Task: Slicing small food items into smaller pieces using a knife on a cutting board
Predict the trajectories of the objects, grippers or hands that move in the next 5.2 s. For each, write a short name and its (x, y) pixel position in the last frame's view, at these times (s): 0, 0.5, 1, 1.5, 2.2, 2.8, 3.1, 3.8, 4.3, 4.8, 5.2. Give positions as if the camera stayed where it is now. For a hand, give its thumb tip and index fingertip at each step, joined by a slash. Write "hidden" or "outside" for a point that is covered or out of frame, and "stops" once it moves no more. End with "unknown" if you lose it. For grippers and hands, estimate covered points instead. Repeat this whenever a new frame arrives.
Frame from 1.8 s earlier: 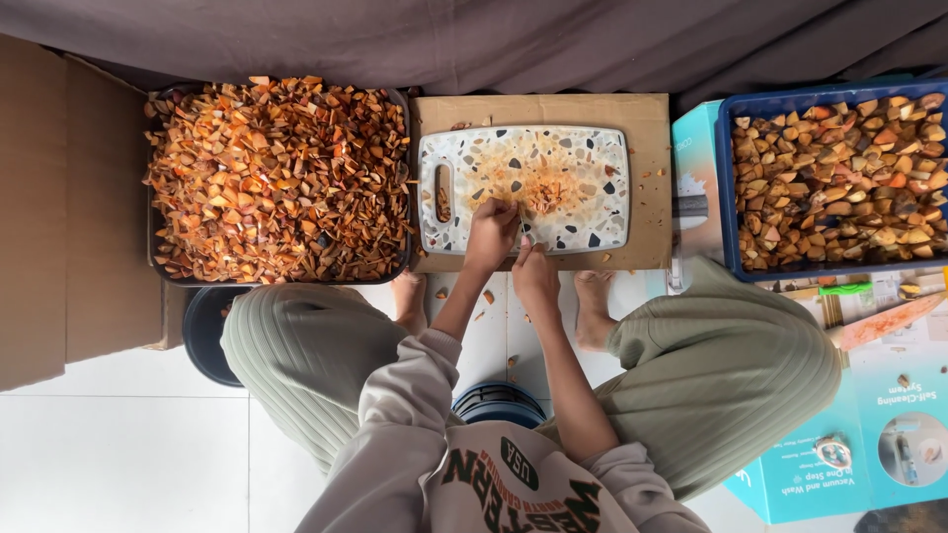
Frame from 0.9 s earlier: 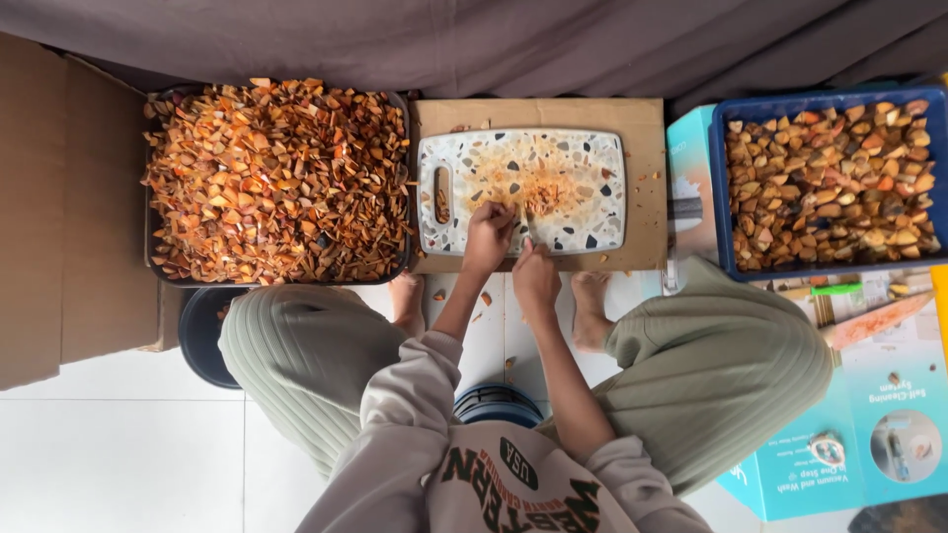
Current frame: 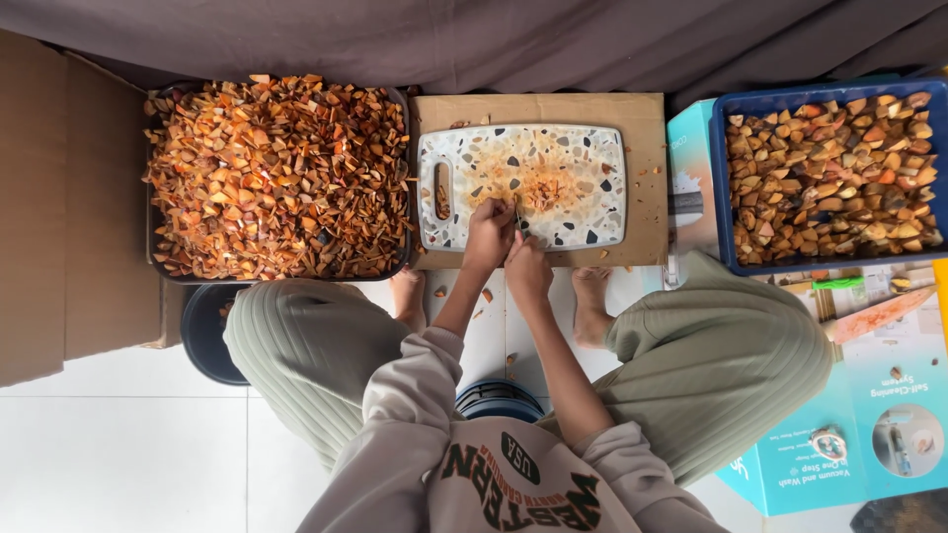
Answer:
orange-brown nut piece: (512, 207) (511, 212) (511, 210) (510, 211) (512, 211) (511, 209) (467, 209) hidden hidden hidden hidden
orange-brown nut piece: hidden hidden hidden hidden hidden hidden hidden hidden hidden (472, 194) (504, 202)
left hand: (512, 215)/(517, 205) (516, 218)/(516, 207) (515, 219)/(515, 206) (514, 219)/(517, 211) (514, 219)/(517, 213) (513, 216)/(516, 206) (475, 222)/(474, 200) (373, 191)/(361, 171) (372, 184)/(366, 180) (480, 203)/(477, 202) (505, 207)/(504, 202)

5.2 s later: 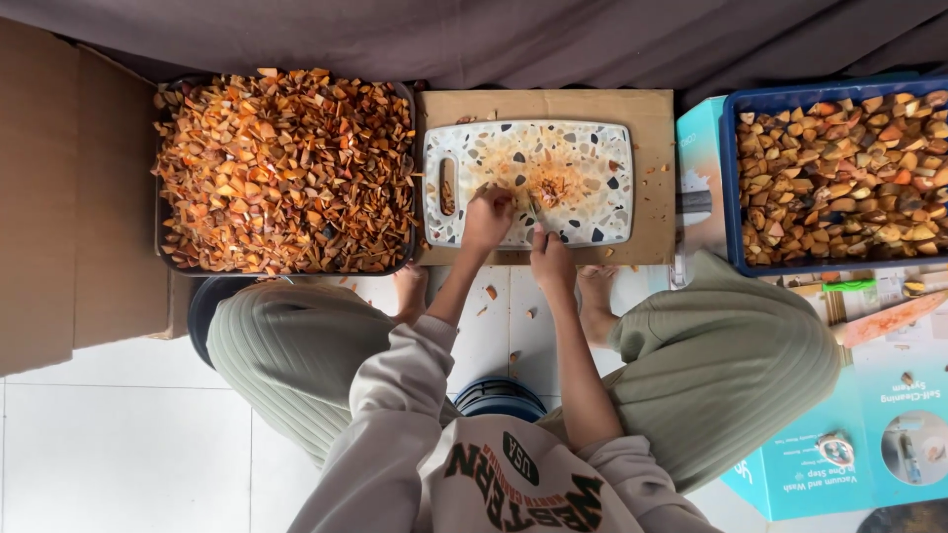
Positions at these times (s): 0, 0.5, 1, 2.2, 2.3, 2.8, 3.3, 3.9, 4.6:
small knife: (538, 215) (525, 216) (520, 217) (522, 232) (525, 226) (520, 223) (518, 224) (507, 224) (520, 217)
orange-brown nut piece: (511, 198) (512, 200) (511, 201) (512, 200) (512, 201) (510, 202) (509, 205) (439, 188) hidden
left hand: (512, 203)/(511, 198) (514, 208)/(515, 200) (512, 209)/(515, 204) (512, 209)/(514, 202) (511, 208)/(513, 202) (510, 206)/(512, 203) (511, 211)/(513, 205) (440, 201)/(441, 174) (317, 157)/(304, 146)
right hand: (536, 229)/(539, 248) (526, 230)/(528, 246) (517, 235)/(523, 248) (519, 245)/(525, 261) (525, 241)/(529, 256) (520, 230)/(520, 251) (515, 239)/(521, 255) (503, 238)/(508, 253) (515, 237)/(521, 251)

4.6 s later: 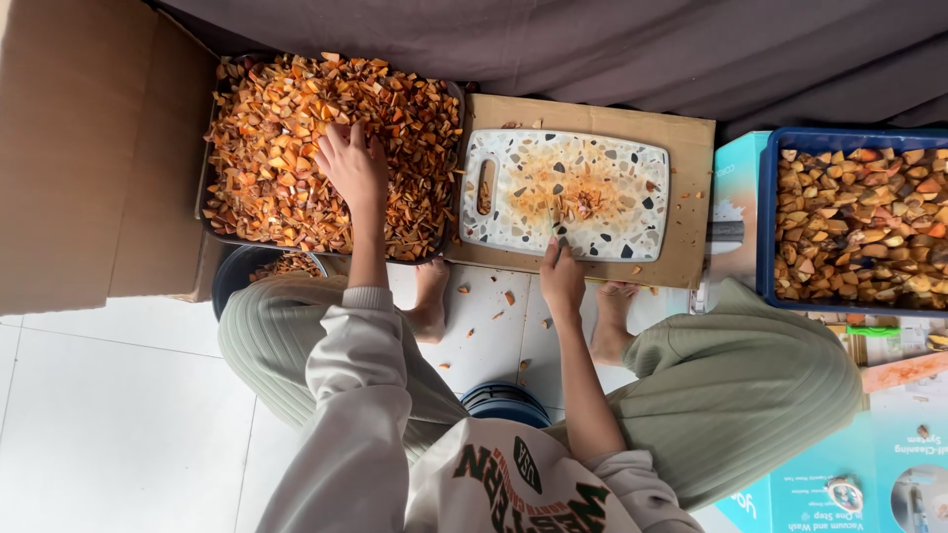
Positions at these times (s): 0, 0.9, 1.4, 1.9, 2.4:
left hand: (371, 139)/(361, 127) (539, 210)/(539, 203) (544, 219)/(540, 204) (554, 218)/(548, 205) (554, 210)/(552, 206)
right hand: (552, 240)/(553, 256) (563, 232)/(564, 251) stops

